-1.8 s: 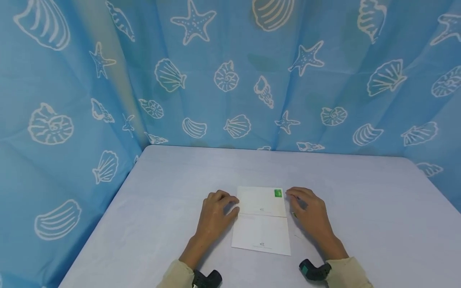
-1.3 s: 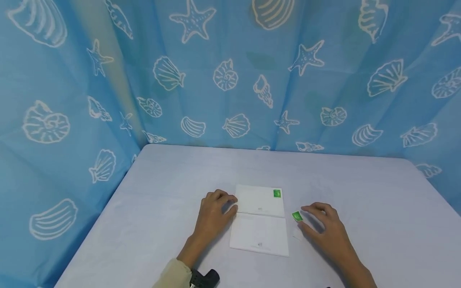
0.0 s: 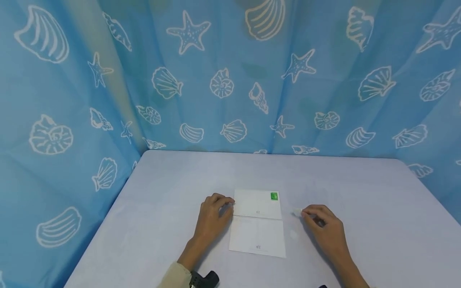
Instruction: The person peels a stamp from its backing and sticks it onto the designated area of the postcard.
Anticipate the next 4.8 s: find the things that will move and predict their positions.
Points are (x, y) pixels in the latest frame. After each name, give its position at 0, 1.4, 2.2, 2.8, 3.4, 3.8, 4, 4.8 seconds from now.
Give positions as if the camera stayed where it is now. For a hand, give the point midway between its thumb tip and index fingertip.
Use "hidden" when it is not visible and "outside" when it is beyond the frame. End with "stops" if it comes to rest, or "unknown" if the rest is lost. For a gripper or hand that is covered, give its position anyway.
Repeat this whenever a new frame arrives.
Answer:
green postage stamp: (297, 214) (297, 205) (292, 190) (287, 195) (285, 199) (283, 200) stops
left hand: (236, 202) (252, 197) (263, 183) (270, 189) (277, 194) (278, 198) (276, 196) (280, 200)
right hand: (302, 210) (301, 205) (298, 189) (294, 195) (293, 199) (292, 199) (296, 196) (285, 206)

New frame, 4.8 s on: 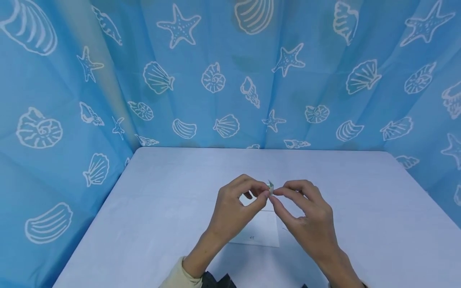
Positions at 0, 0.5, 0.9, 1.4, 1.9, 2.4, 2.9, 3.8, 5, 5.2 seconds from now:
green postage stamp: (271, 187) (271, 189) (270, 188) (269, 188) (269, 187) (269, 189) (275, 195) (276, 196) (286, 188) (288, 188)
translucent stamp backing: (272, 190) (274, 190) (291, 187) (287, 219) (286, 224) stops
left hand: (270, 190) (270, 189) (267, 188) (265, 187) (265, 187) (267, 189) (270, 194) (272, 199) (226, 203) (228, 206)
right hand: (275, 195) (281, 192) (298, 187) (293, 215) (294, 220) (291, 197) (281, 194) (280, 196) (290, 188) (290, 188)

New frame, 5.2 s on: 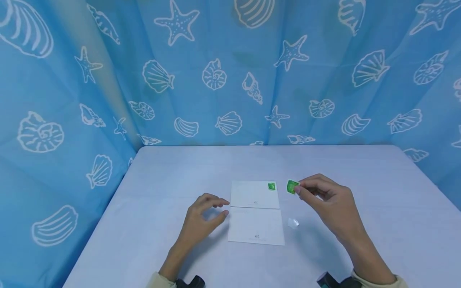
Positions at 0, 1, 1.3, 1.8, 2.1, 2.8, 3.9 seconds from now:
green postage stamp: (292, 186) (290, 189) (288, 192) (283, 199) (288, 205) (281, 210) (276, 216)
left hand: (232, 206) (235, 219) stops
right hand: (295, 187) (293, 188) (291, 190) (287, 199) (291, 203) (284, 208) (280, 214)

